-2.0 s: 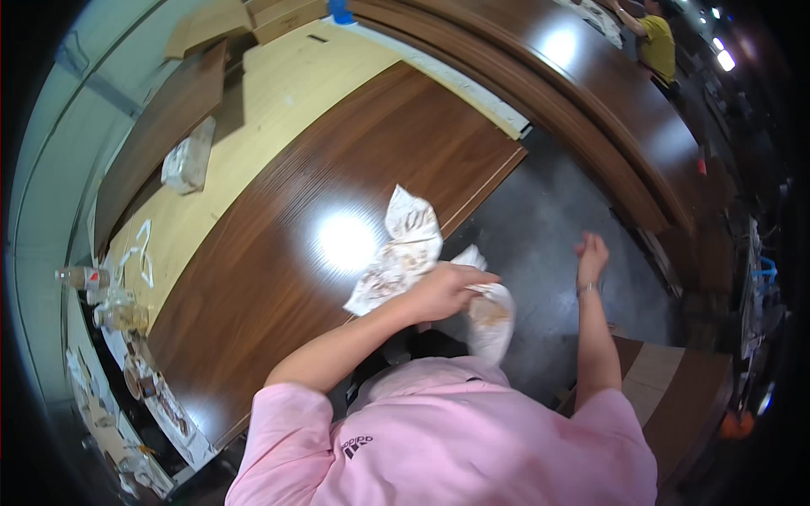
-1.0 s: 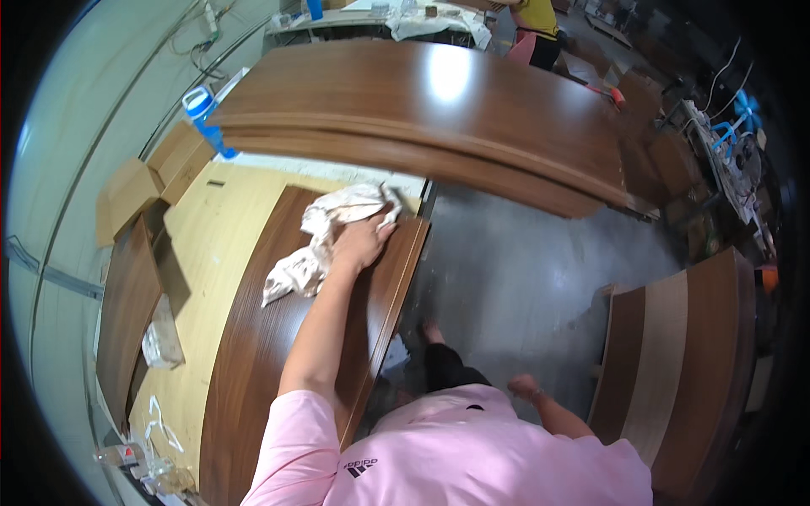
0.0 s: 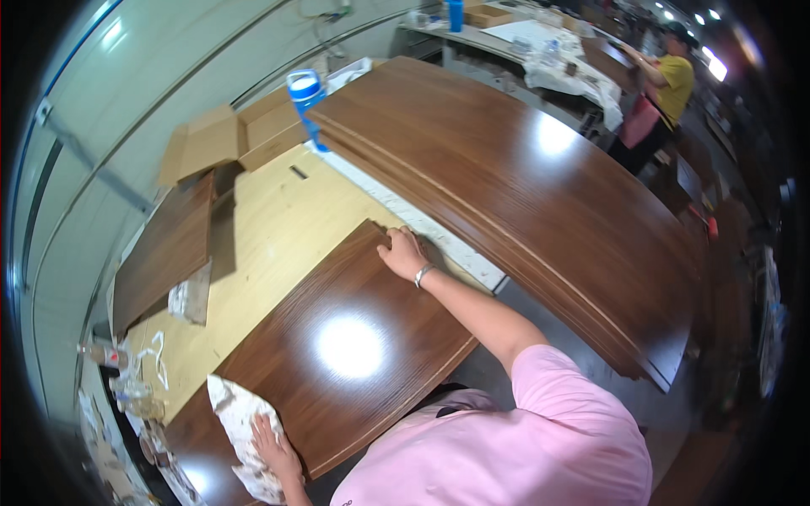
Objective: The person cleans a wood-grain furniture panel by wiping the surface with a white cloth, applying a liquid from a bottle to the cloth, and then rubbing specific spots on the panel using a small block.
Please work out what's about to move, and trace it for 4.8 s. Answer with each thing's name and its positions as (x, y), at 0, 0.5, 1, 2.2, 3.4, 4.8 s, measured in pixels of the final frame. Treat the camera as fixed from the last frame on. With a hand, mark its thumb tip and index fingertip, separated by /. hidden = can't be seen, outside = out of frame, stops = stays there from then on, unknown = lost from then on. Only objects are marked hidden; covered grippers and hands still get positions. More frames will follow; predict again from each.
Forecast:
stained white cloth: (246, 434) (350, 494) (348, 485) (235, 441) (343, 415) (310, 490)
wood-grain panel with grooved edge: (332, 361) (327, 370) (319, 383) (323, 388) (324, 387) (313, 403)
left hand: (279, 435)/(263, 417) (301, 492)/(305, 485) (312, 483)/(310, 477) (251, 404)/(233, 394) (361, 423)/(354, 408) (269, 499)/(271, 485)
right hand: (381, 248)/(391, 237) (365, 220)/(383, 214) (384, 169)/(397, 172) (390, 207)/(406, 205) (389, 209)/(406, 205) (533, 185)/(538, 209)

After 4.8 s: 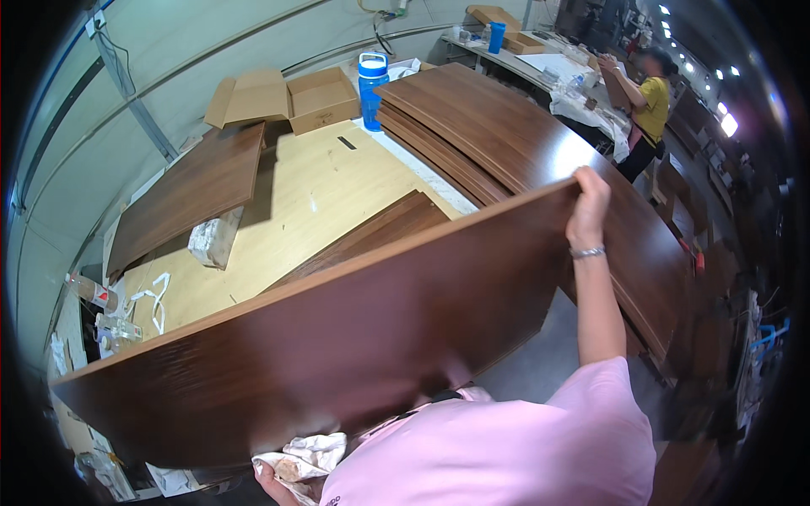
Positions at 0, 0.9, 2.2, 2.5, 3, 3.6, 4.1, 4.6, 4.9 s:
stained white cloth: (308, 459) (437, 237) (400, 274) (247, 382) (297, 379) (272, 375) (279, 373) stops
wood-grain panel with grooved edge: (348, 348) (549, 210) (481, 163) stops
gray-brown sanding sponge: hidden hidden hidden hidden (135, 401) (138, 393) (147, 435) (144, 407) (158, 449)
left hand: (261, 465)/(265, 451) (435, 187)/(436, 194) (437, 297)/(445, 269) (271, 349)/(262, 339) (238, 416)/(235, 409) (157, 388)/(143, 384) (187, 444)/(172, 423) (169, 410)/(157, 388) (198, 453)/(181, 435)
right hand: (575, 168)/(577, 186) (697, 288)/(693, 290) (454, 174)/(449, 164) (401, 275)/(397, 256) (307, 385)/(282, 357) (287, 381)/(262, 359) (292, 377)/(266, 356) stops

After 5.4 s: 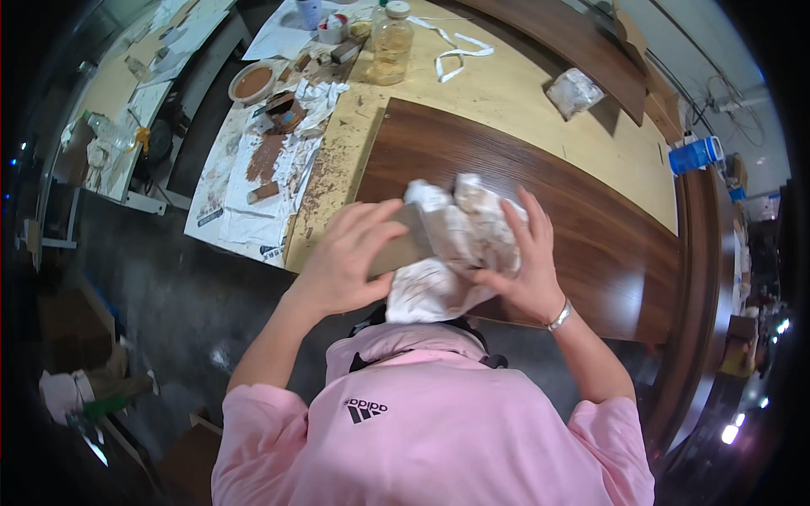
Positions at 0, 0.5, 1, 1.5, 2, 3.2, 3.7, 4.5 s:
stained white cloth: (456, 247) (455, 251) (455, 251) (448, 248) (517, 219) (515, 206) (515, 200) (541, 222)
gray-brown sanding sponge: (399, 243) (526, 123) (517, 122) (555, 138) (623, 183) (670, 357) (672, 350) (495, 315)
left hand: (385, 274)/(398, 232) (471, 272)/(488, 224) (473, 270)/(485, 226) (457, 267)/(471, 226) (523, 228)/(534, 194) (508, 211)/(525, 180) (513, 200)/(526, 172) (536, 189)/(545, 151)
right hand: (484, 271)/(505, 203) (519, 145)/(541, 122) (505, 136)/(515, 119) (533, 154)/(542, 141) (594, 194)/(601, 180) (656, 359)/(665, 361) (654, 349)/(671, 346) (448, 336)/(469, 302)

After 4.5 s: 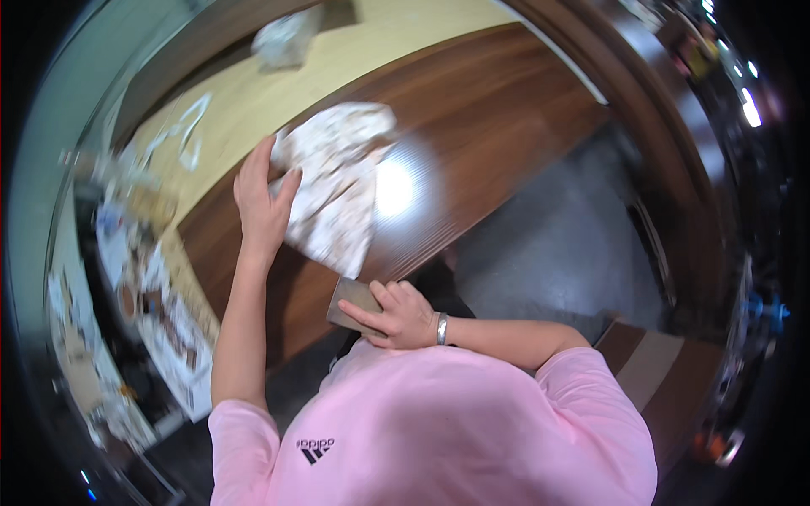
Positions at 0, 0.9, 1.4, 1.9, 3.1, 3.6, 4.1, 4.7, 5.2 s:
stained white cloth: (333, 183) (308, 205) (363, 181) (367, 186) (362, 188) (362, 183) (338, 226) (297, 266) (238, 264)
gray-brown sanding sponge: (354, 306) (199, 287) (170, 267) stops
small brown block: (191, 359) (191, 359) (194, 353) (199, 294) (183, 244) (209, 313) (227, 361) (346, 213) (379, 192)
left hand: (295, 172)/(271, 139) (193, 297)/(179, 285) (203, 358)/(191, 352) (212, 296)/(205, 292) (195, 246)/(191, 246) (223, 320)/(217, 316) (243, 367)/(236, 360) (292, 250)/(275, 219) (242, 265)/(221, 240)
right hand: (370, 335)/(343, 306) (257, 258)/(243, 216) (363, 153)/(358, 133) (362, 166)/(347, 140) (359, 166)/(339, 138) (354, 161)/(341, 136) (323, 207)/(323, 181) (359, 205)/(359, 205) (382, 195)/(387, 195)

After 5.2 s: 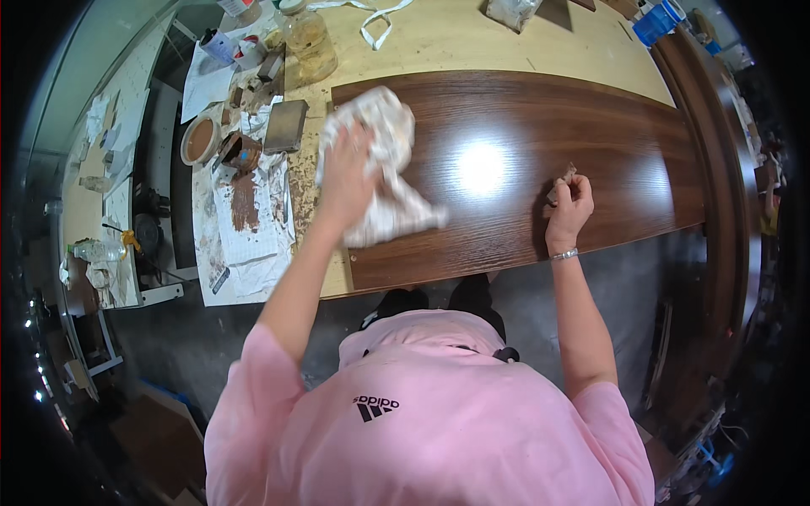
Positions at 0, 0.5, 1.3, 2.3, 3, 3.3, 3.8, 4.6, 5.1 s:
stained white cloth: (376, 164) (364, 275) (334, 128) (379, 217) (387, 205) (394, 208) (497, 143) (554, 119) (628, 106)
small brown block: (567, 176) (562, 174) (556, 169) (329, 83) (428, 73) (528, 67) (579, 78) (673, 117) (666, 106)
left hand: (379, 168)/(370, 132) (340, 286)/(346, 259) (327, 126)/(317, 115) (410, 212)/(403, 185) (405, 216)/(397, 199) (402, 218)/(396, 198) (515, 165)/(512, 127) (559, 131)/(560, 103) (637, 116)/(635, 96)
right hand: (559, 179)/(562, 181) (553, 179)/(556, 183) (547, 176)/(551, 180) (330, 97)/(333, 93) (431, 81)/(437, 81) (526, 76)/(529, 78) (579, 82)/(579, 84) (673, 113)/(673, 120) (666, 106)/(667, 105)

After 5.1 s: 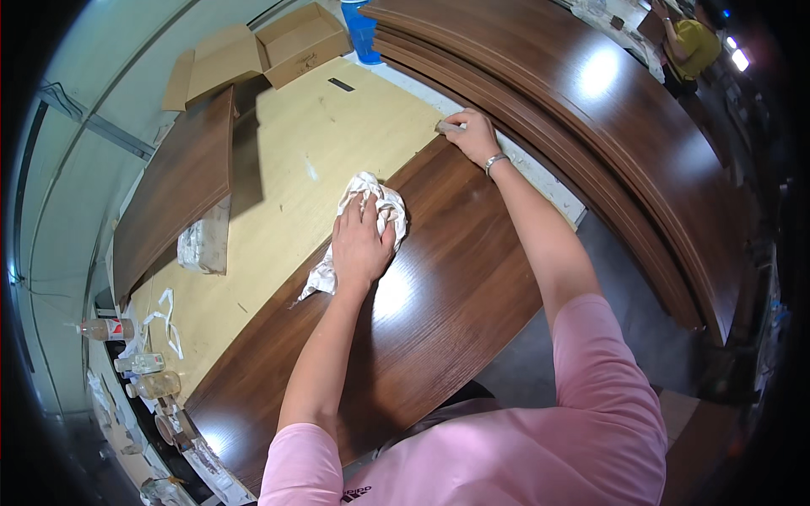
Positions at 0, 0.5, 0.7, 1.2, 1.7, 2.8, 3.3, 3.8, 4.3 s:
stained white cloth: (364, 228) (360, 229) (356, 229) (350, 225) (349, 231) (225, 394) (225, 399) (307, 501) (326, 459)
small brown block: (447, 126) (527, 197) (579, 254) (535, 298) (550, 289) (308, 480) (265, 500) (344, 451) (491, 444)
left hand: (386, 224)/(369, 196) (382, 221)/(364, 195) (378, 220)/(361, 194) (373, 214)/(354, 193) (375, 215)/(356, 193) (234, 392)/(220, 378) (233, 397)/(220, 383) outside/(319, 504) (340, 467)/(330, 455)
right hand: (446, 128)/(449, 121) (528, 204)/(523, 192) (578, 260)/(574, 247) (530, 306)/(532, 293) (544, 294)/(552, 281) (319, 482)/(308, 479) (276, 505)/(273, 504) (345, 452)/(344, 449) (487, 445)/(494, 441)

